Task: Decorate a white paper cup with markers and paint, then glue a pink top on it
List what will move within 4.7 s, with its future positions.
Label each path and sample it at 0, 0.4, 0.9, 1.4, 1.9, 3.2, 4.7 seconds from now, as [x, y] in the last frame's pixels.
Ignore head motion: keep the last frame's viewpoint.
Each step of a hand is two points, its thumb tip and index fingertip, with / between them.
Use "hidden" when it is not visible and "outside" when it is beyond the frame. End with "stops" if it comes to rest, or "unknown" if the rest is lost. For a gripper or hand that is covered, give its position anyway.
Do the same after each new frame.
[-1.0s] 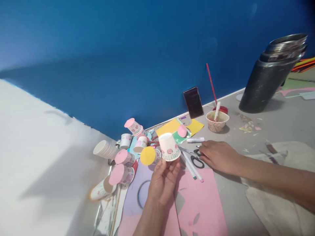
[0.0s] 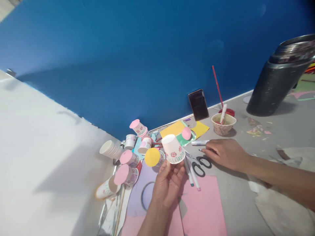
white paper cup with flower drawings: [173, 149] [175, 149] [175, 150] [176, 148] [175, 149] [174, 150] [192, 154]
left hand: [172, 159]/[171, 158] [175, 160]/[174, 159] [174, 160]/[172, 159] [175, 160]/[172, 159] [176, 160]/[174, 161] [177, 162]/[176, 162] [179, 165]/[174, 157]
right hand: [204, 149]/[212, 155] [203, 151]/[212, 158] [201, 151]/[209, 157] [201, 151]/[210, 159] [199, 157]/[212, 165] [194, 189]/[206, 197] [199, 155]/[195, 142]

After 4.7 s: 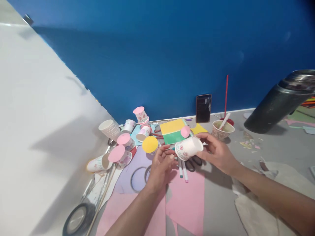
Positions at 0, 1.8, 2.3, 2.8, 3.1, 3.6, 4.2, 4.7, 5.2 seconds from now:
white paper cup with flower drawings: [189, 148] [177, 148] stops
tall stack of red paper cups: hidden [288, 136] outside [257, 88] [210, 98] [172, 114] [172, 119] stops
medium stack of red paper cups: hidden hidden [283, 140] [244, 150] [244, 150] [244, 150] [236, 148] [245, 147] [172, 85]
left hand: [176, 155]/[171, 148] [179, 156]/[167, 143] stops
right hand: [195, 150]/[193, 139] [301, 135]/[285, 123] outside [249, 103]/[239, 102] [200, 112]/[201, 109] [169, 118]/[171, 115] [244, 156]/[228, 144] [253, 155]/[232, 136] [168, 91]/[173, 81]

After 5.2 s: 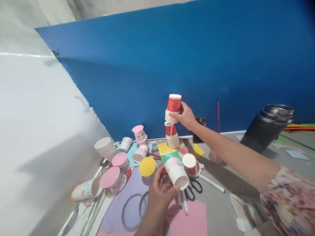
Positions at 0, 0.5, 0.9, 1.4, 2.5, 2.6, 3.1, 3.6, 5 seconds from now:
medium stack of red paper cups: [173, 109] [175, 132] stops
short stack of red paper cups: [191, 165] [191, 165] [192, 168] [196, 160] [168, 111] [171, 114] [173, 120] stops
left hand: [178, 184]/[166, 166] [177, 183]/[165, 165] [178, 184]/[166, 166] [180, 186]/[168, 166] [182, 189]/[170, 168] [182, 189]/[170, 168] [181, 187]/[169, 168] [172, 178]/[172, 168] [165, 169]/[176, 178]
right hand: [168, 113]/[173, 104] [180, 141]/[177, 126] [195, 179]/[181, 155] [196, 165]/[189, 145] [167, 116]/[166, 104] [168, 117]/[168, 107] [178, 122]/[179, 107] [201, 186]/[206, 193] [189, 212]/[197, 221]

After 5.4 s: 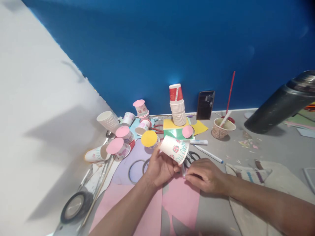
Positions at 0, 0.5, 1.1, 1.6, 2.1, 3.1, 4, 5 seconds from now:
white paper cup with flower drawings: [174, 149] [177, 148] [176, 158] [183, 151] [181, 147] [190, 162] [170, 142] [164, 140]
white marker with blue end: [209, 154] [209, 154] [209, 154] [209, 154] [209, 154] [209, 154] [209, 154] [202, 137]
left hand: [166, 142]/[176, 149] [167, 147]/[177, 148] [163, 145]/[177, 147] [170, 150]/[178, 144] [173, 150]/[177, 140] [175, 152]/[182, 149] [171, 152]/[158, 135] [166, 147]/[151, 132]
right hand: [185, 175]/[191, 182] [185, 176]/[190, 181] [190, 159]/[193, 167] [198, 150]/[198, 157] [194, 152]/[192, 160] [191, 171]/[186, 145] [206, 143]/[201, 144] [203, 152]/[199, 148]

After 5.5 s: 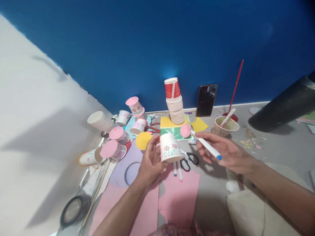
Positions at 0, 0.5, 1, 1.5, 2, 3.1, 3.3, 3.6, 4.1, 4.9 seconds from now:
white paper cup with flower drawings: [170, 148] [179, 159] [182, 163] [182, 164] stops
white marker with blue end: [208, 147] [219, 152] [211, 158] [209, 159] [208, 160] [208, 160] [208, 162] stops
left hand: [171, 160]/[161, 136] [177, 173]/[174, 144] [173, 177]/[180, 150] [173, 178]/[180, 151] [173, 178]/[181, 152] [173, 179]/[181, 153] stops
right hand: [212, 158]/[194, 137] [205, 152]/[204, 151] [199, 157]/[197, 158] [197, 158]/[196, 159] [197, 159]/[195, 159] [198, 158]/[196, 161] [197, 159]/[196, 164] stops

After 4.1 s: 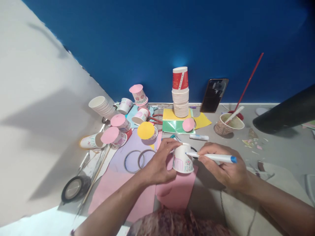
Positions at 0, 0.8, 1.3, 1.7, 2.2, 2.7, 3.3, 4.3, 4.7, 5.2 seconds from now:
white marker with blue end: [212, 157] [213, 157] [213, 156] [215, 155] [220, 155] [219, 156] [221, 156] [224, 156] [222, 160] [222, 161]
right hand: [201, 153]/[199, 157] [201, 153]/[199, 157] [202, 153]/[200, 157] [203, 153]/[201, 155] [207, 151]/[204, 155] [205, 153]/[203, 157] [207, 153]/[206, 158] [211, 152]/[210, 158] [209, 155]/[207, 161] [209, 156]/[207, 162]

